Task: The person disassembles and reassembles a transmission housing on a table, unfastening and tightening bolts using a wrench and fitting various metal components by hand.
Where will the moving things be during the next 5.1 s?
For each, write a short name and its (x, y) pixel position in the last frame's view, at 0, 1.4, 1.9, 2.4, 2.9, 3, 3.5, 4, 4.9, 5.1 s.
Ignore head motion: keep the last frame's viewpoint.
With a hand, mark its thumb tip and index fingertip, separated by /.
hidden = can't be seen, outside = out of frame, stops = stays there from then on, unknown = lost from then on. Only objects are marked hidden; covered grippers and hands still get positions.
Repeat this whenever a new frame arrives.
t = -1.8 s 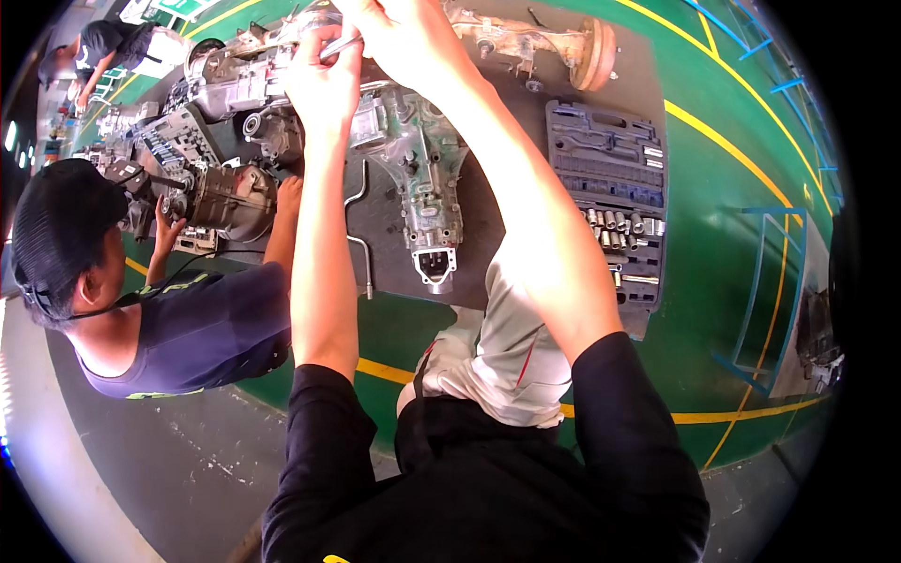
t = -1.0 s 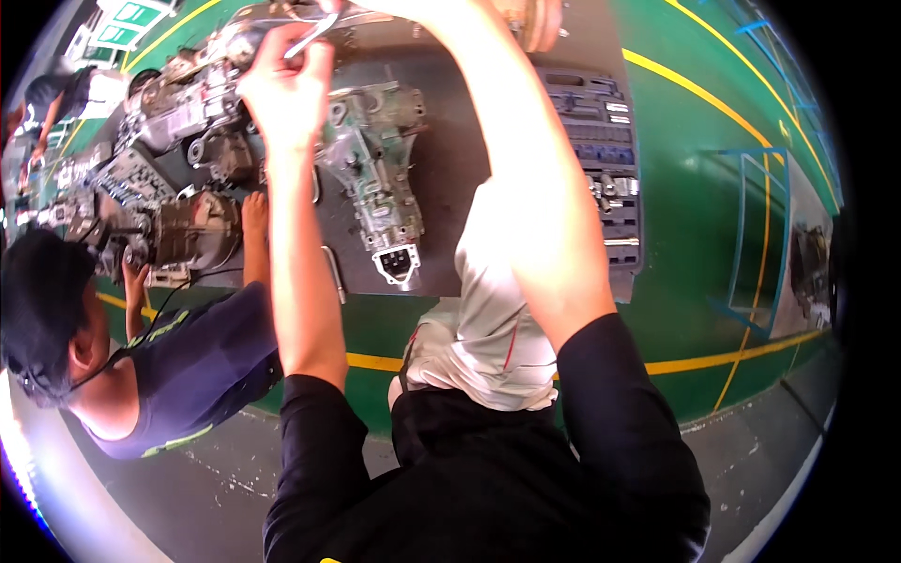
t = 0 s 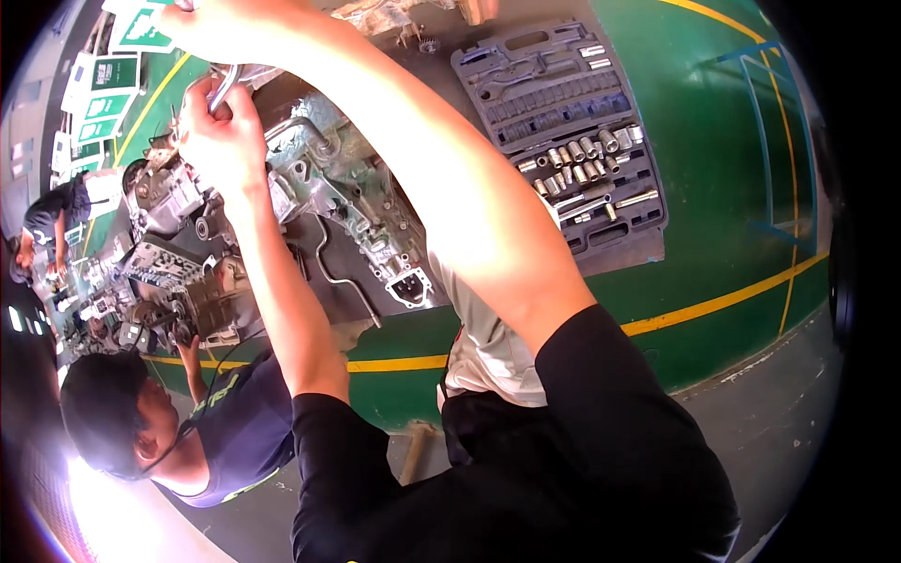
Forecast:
bent steel speed-handle wrench: (222, 87) (195, 177) (303, 329) (273, 366) hidden hidden hidden hidden hidden (345, 358)
left hand: (228, 85)/(216, 81) (210, 188)/(211, 177) (286, 323)/(307, 325) (258, 361)/(273, 345) (307, 322)/(322, 316) (328, 312)/(310, 313) (341, 309)/(318, 305) (375, 287)/(379, 278) (351, 311)/(353, 312) (350, 287)/(354, 284)
right hand: (163, 20)/(177, 25) (61, 208)/(94, 191) (248, 339)/(267, 322) (195, 395)/(230, 382) (219, 375)/(243, 356) (231, 394)/(254, 376) (212, 378)/(242, 361) (301, 435)/(322, 417) (239, 392)/(255, 387) (347, 445)/(352, 443)

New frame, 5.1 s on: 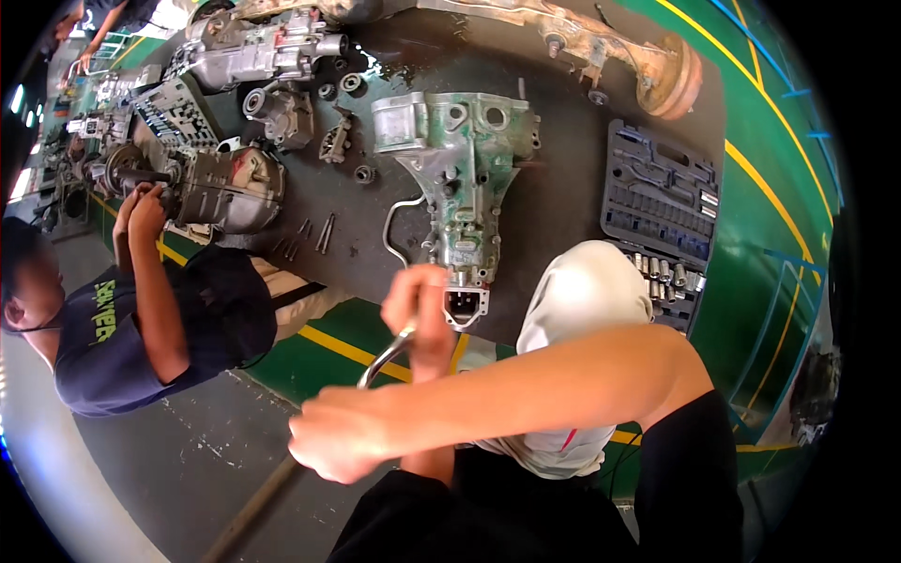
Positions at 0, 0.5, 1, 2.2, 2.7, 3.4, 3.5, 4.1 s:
bent steel speed-handle wrench: (387, 355) (345, 401) (373, 408) hidden (334, 308) (495, 238) stops
left hand: (433, 276)/(438, 275) (329, 332)/(343, 332) (354, 358)/(366, 355) (490, 304)/(486, 298) (464, 288)/(460, 275) (513, 288)/(506, 271) (512, 287)/(504, 270) (496, 298)/(486, 288)
right hand: (339, 457)/(341, 453) (354, 522)/(359, 516) (390, 493)/(395, 490) (271, 401)/(290, 390) (314, 343)/(322, 325) (412, 343)/(425, 334) (416, 341)/(428, 332) (426, 330)/(426, 326)

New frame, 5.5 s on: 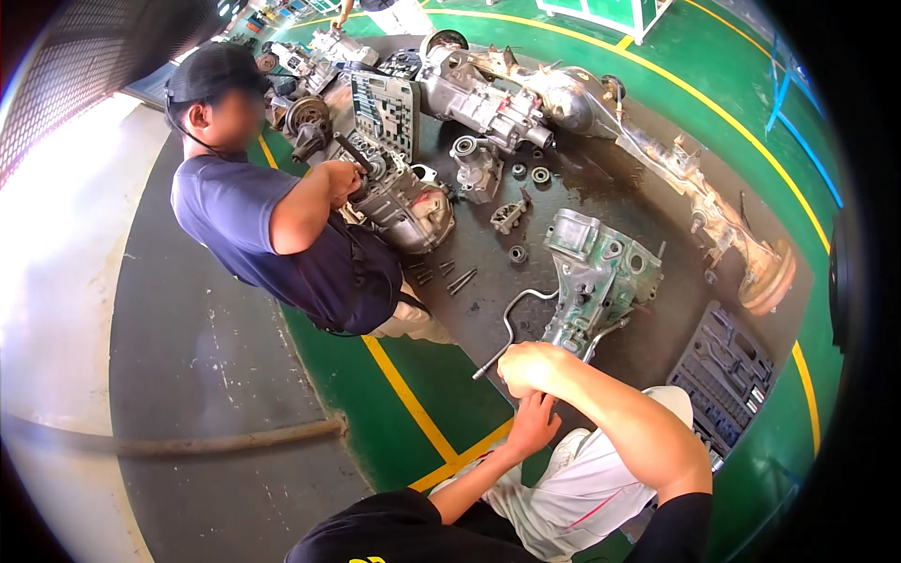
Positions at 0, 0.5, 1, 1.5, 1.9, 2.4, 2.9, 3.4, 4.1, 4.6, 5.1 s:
small round ball bearing: hidden hidden (453, 323) (453, 323) (453, 323) (472, 329) (478, 337) (492, 353) (489, 327) stops
left hand: (554, 410)/(555, 390) (563, 405)/(561, 388) (562, 408)/(556, 396) (562, 417)/(569, 395) (510, 375)/(495, 363) (483, 337)/(475, 322) (464, 338)/(476, 335) (490, 355)/(494, 351) (486, 337)/(474, 331) (535, 383)/(530, 379) (554, 365)/(550, 353)
right hand: (522, 383)/(515, 382) (524, 393)/(516, 391) (519, 384)/(518, 385) (530, 390)/(522, 387) (537, 374)/(521, 369) (533, 385)/(520, 382) (532, 378)/(515, 377) (531, 380)/(515, 381) (527, 377)/(510, 378) (521, 378)/(510, 369) (523, 364)/(501, 359)

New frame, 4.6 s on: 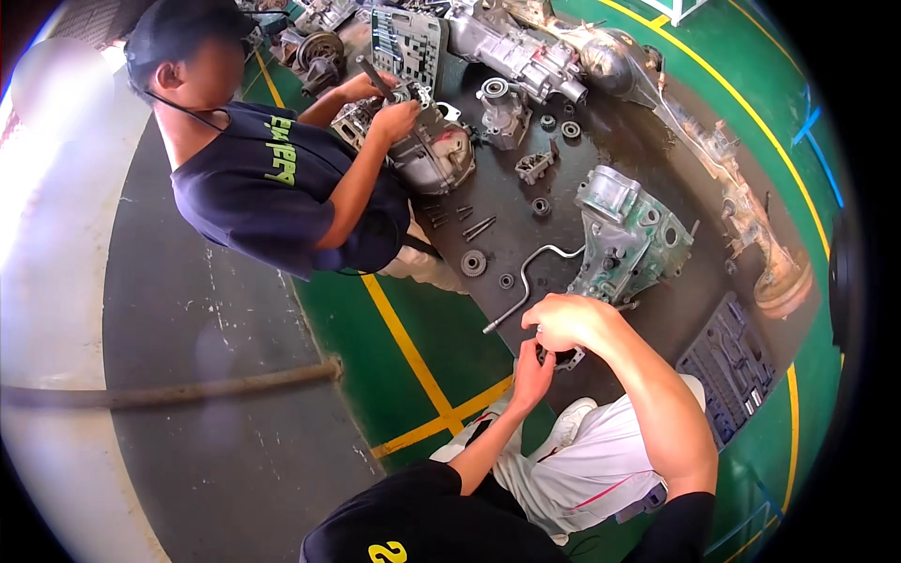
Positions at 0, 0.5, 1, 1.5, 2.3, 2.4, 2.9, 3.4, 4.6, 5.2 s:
left hand: (548, 345)/(543, 340) (568, 329)/(565, 316) (578, 326)/(563, 302) (577, 329)/(567, 306) (577, 329)/(566, 310) (576, 329)/(565, 310) (571, 323)/(564, 313) (577, 328)/(565, 310) stops
right hand: (543, 339)/(530, 328) (545, 324)/(521, 316) (559, 334)/(548, 327) stops

